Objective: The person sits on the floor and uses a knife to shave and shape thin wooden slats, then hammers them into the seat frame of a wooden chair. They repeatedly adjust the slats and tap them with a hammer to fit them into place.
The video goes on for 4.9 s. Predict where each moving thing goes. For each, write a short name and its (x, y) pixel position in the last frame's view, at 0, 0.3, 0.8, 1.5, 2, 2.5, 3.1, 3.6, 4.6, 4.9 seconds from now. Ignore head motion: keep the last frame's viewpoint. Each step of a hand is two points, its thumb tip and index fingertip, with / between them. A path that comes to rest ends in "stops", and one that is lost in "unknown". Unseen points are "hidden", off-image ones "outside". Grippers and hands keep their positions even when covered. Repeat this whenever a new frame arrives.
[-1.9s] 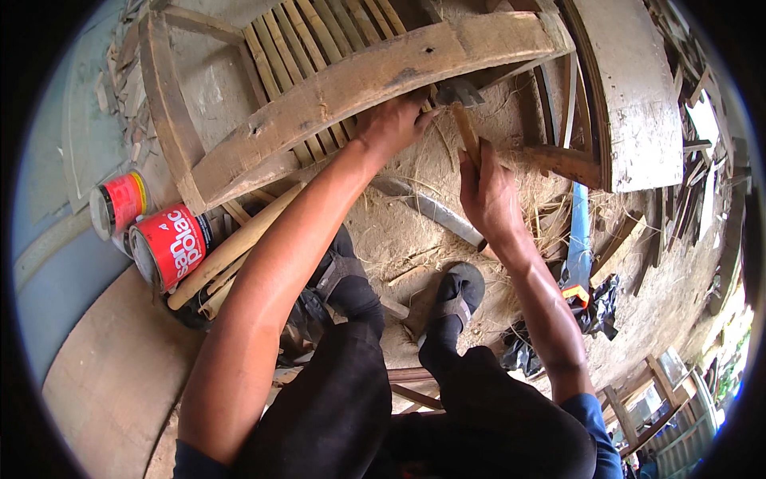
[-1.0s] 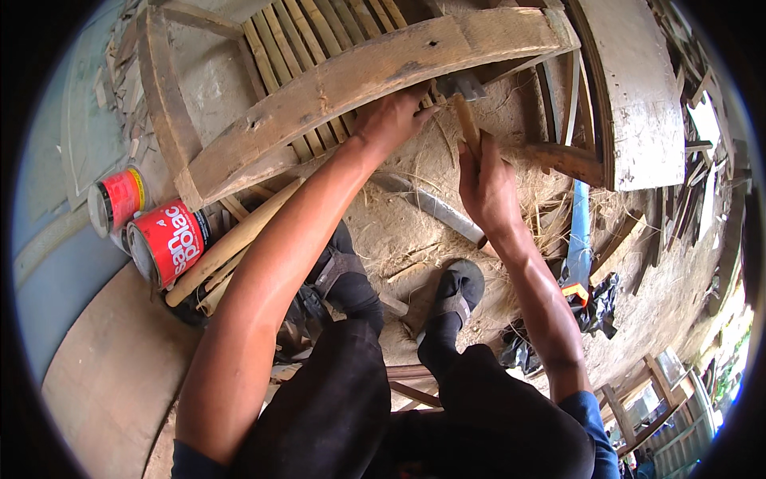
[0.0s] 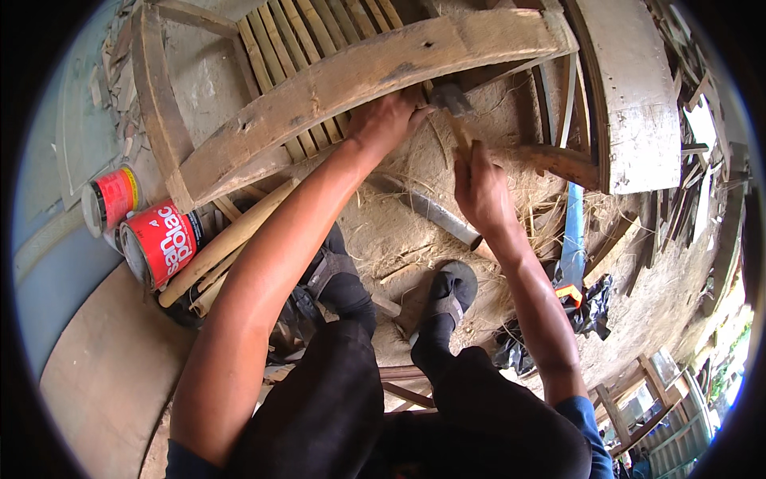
wooden-handled hammer: (463, 138) (475, 135) (490, 180) (496, 187) stops
long machete knife: (436, 213) (436, 213) (436, 213) (436, 213) (436, 213) (436, 213) (442, 214) (457, 236) (368, 275) (409, 241)
thin bamboo slat: (227, 265) (227, 265) (227, 265) (227, 265) (243, 261) (238, 282) (251, 306) (257, 317) (365, 357) (372, 353)
left hand: (426, 110)/(417, 69) (417, 117)/(413, 78) (393, 183)/(396, 169) (235, 263)/(227, 254) (235, 264)/(230, 259) (230, 302)/(231, 285) (215, 274)/(283, 214) (188, 291)/(187, 247) (308, 329)/(305, 348) (308, 325)/(306, 350)
right hand: (461, 156)/(473, 153) (466, 159)/(477, 154) (477, 196)/(496, 174) (400, 256)/(371, 220) (478, 244)/(485, 212) (479, 248)/(494, 224) (475, 244)/(488, 221) (477, 272)/(489, 272) (418, 299)/(428, 288) (431, 283)/(439, 273)

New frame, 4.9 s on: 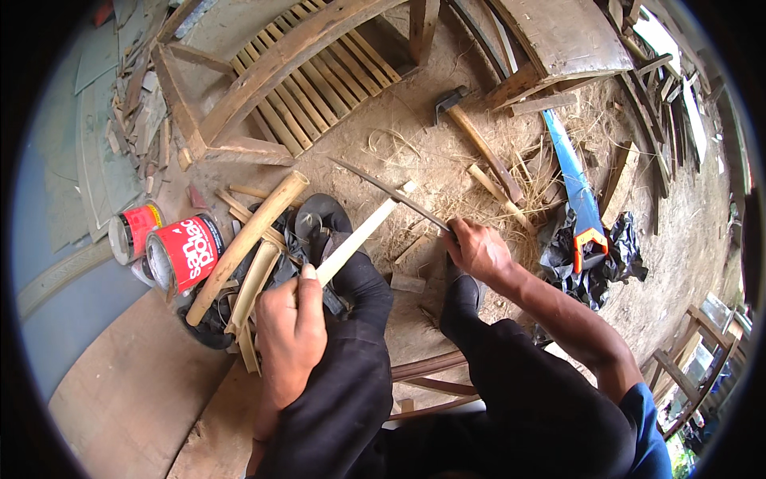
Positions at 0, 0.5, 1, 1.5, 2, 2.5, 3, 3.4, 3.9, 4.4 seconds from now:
long machete knife: (405, 200) (376, 240) (417, 211) (379, 216) (390, 208) (376, 227) (412, 199) (403, 230) (421, 192) (417, 209)
thin bamboo slat: (353, 243) (351, 243) (362, 249) (339, 227) (336, 226) (336, 224) (337, 225) stops
left hand: (309, 269)/(313, 307) (305, 268)/(310, 304) (305, 274)/(314, 311) (286, 246)/(298, 293) (285, 247)/(299, 290) (286, 252)/(296, 287) (283, 249)/(298, 297) (285, 248)/(299, 297) (287, 243)/(300, 286) (287, 244)/(299, 287)
right hand: (441, 246)/(447, 235) (435, 265)/(444, 253) (455, 254)/(461, 248) (425, 250)/(430, 242) (433, 238)/(441, 236) (433, 249)/(438, 240) (446, 248)/(457, 239) (457, 244)/(464, 239) (454, 236)/(465, 234) (451, 245)/(460, 239)

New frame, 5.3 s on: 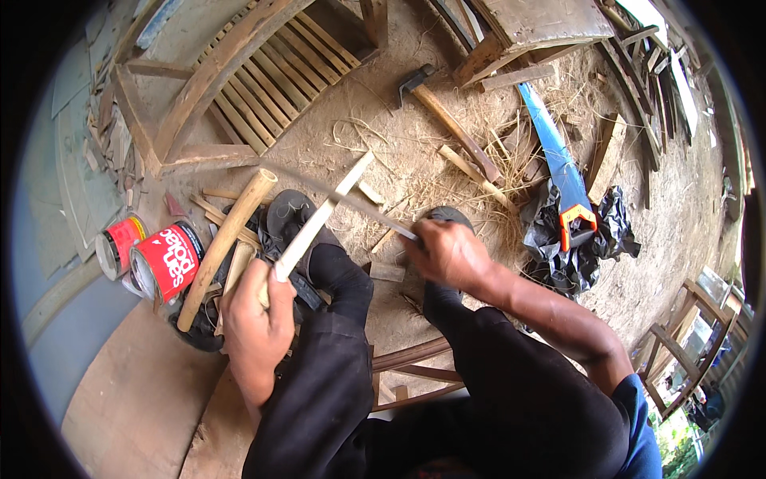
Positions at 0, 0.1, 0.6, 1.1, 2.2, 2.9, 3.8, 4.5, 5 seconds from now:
long machete knife: (359, 207) (324, 235) (386, 185) (398, 182) (373, 191) (401, 188) (281, 245) (359, 180) (386, 179)
thin bamboo slat: (314, 226) (320, 222) (321, 225) (307, 230) (316, 226) (310, 232) (297, 218) stops
left hand: (272, 267)/(274, 287) (280, 273)/(277, 290) (288, 276)/(280, 292) (277, 268)/(269, 272) (305, 272)/(287, 261) (305, 272)/(287, 255) (262, 261)/(262, 240) stops
right hand: (410, 246)/(422, 243) (398, 256)/(408, 248) (425, 221)/(436, 220) (438, 215)/(449, 220) (425, 223)/(437, 221) (446, 224)/(456, 228) (363, 263)/(376, 253) (409, 223)/(419, 224) (424, 217)/(435, 221)

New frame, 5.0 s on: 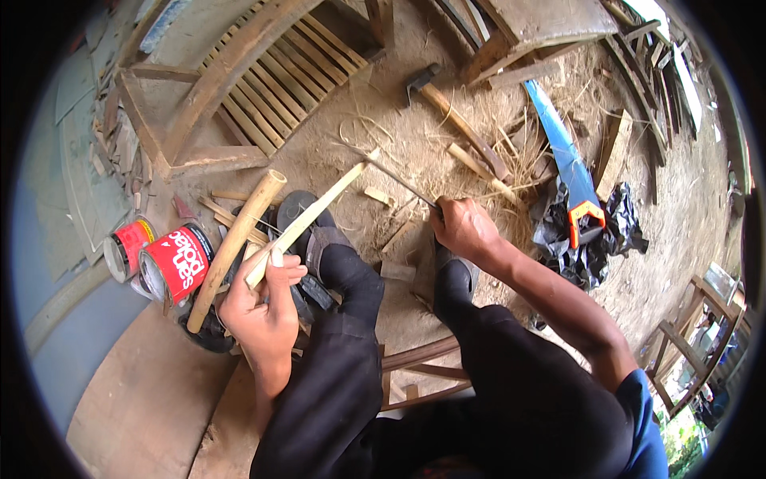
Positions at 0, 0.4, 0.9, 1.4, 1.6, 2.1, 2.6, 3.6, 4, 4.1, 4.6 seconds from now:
long machete knife: (395, 178) (405, 169) (386, 173) (336, 230) (353, 230) (380, 194) (404, 175) (376, 183) (344, 210) (343, 203) (415, 186)
thin bamboo slat: (308, 217) (299, 209) (300, 213) (323, 227) (325, 233) (324, 232) (319, 229) (428, 264) (392, 258) (393, 260) (293, 228)
left hand: (274, 257)/(276, 243) (245, 256)/(229, 219) (260, 259)/(234, 242) (314, 284)/(291, 277) (320, 293)/(296, 283) (313, 285)/(290, 279) (308, 277)/(287, 273) (351, 240)/(335, 209) (336, 220)/(350, 202) (328, 219)/(342, 202) (308, 234)/(294, 223)
right hand: (434, 216)/(445, 220) (442, 207)/(451, 214) (428, 214)/(439, 223) (403, 265)/(416, 256) (408, 251)/(422, 246) (420, 217)/(430, 219) (438, 206)/(447, 213) (420, 253)/(433, 257) (408, 280)/(423, 276) (408, 269)/(421, 269) (444, 234)/(444, 221)

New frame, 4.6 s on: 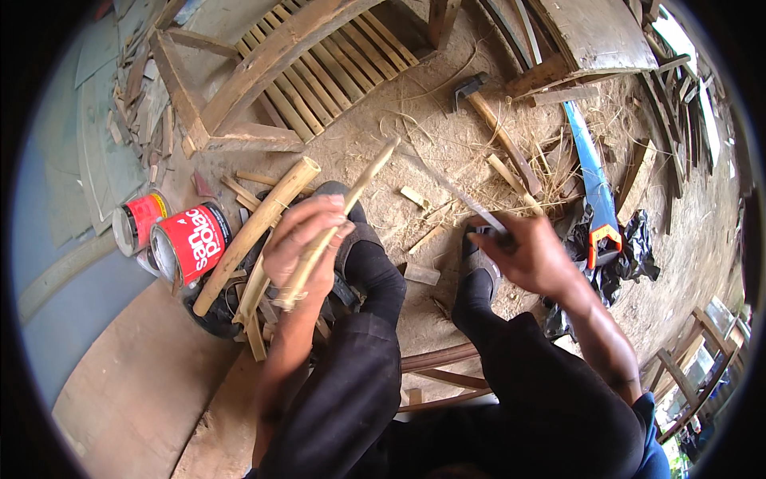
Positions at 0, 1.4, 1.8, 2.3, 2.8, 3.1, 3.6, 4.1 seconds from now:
long machete knife: (457, 192) (353, 217) (396, 182) (420, 183) (367, 236) (385, 226) (418, 188) (413, 212)
thin bamboo slat: (336, 219) (329, 226) (330, 224) (322, 226) (350, 242) stops
left hand: (350, 228)/(339, 214) (332, 226)/(319, 234) (330, 226)/(316, 238) (328, 225)/(314, 229) (347, 252)/(336, 255) (356, 255)/(343, 262) (359, 256)/(347, 261) (354, 251)/(341, 255)
right hand: (482, 242)/(481, 229) (425, 257)/(414, 234) (443, 230)/(437, 214) (461, 230)/(460, 218) (443, 248)/(436, 234) (457, 241)/(448, 228) (466, 225)/(463, 211) (462, 242)/(458, 228)

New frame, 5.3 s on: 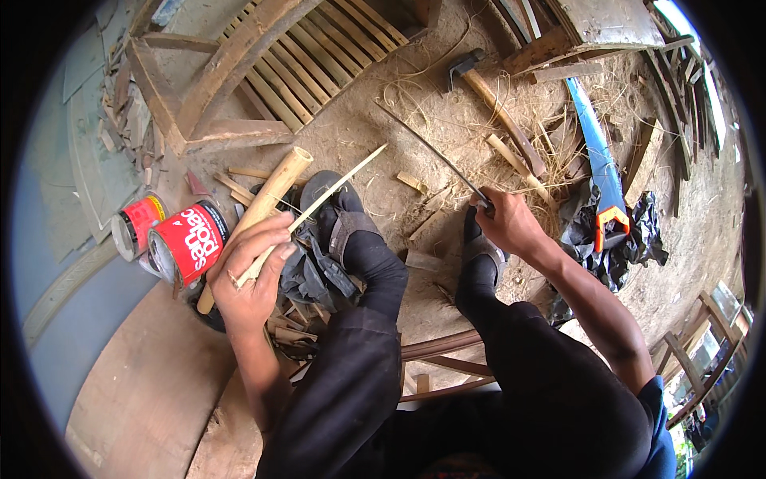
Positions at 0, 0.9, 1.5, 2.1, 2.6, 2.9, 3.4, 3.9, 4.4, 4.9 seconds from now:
long machete knife: (440, 157) (424, 164) (394, 180) (412, 156) (362, 212) (386, 198) (394, 167) (413, 161) (383, 207) (382, 183)
thin bamboo slat: (308, 213) (296, 187) (315, 205) (312, 208) (347, 222) (353, 223) (349, 220) (334, 221) stops
left hand: (285, 247)/(279, 227) (280, 206)/(268, 197) (302, 232)/(291, 245) (296, 233)/(288, 249) (333, 259)/(330, 246) (341, 263)/(338, 250) (339, 261)/(330, 251) (323, 257)/(309, 237) (328, 260)/(316, 243) (330, 258)/(318, 244)
right hand: (485, 212)/(477, 201) (468, 221)/(462, 213) (441, 218)/(433, 203) (458, 197)/(455, 185) (445, 225)/(435, 211) (454, 203)/(446, 189) (461, 197)/(458, 189) (465, 200)/(463, 192) (445, 237)/(441, 226) (440, 222)/(436, 209)

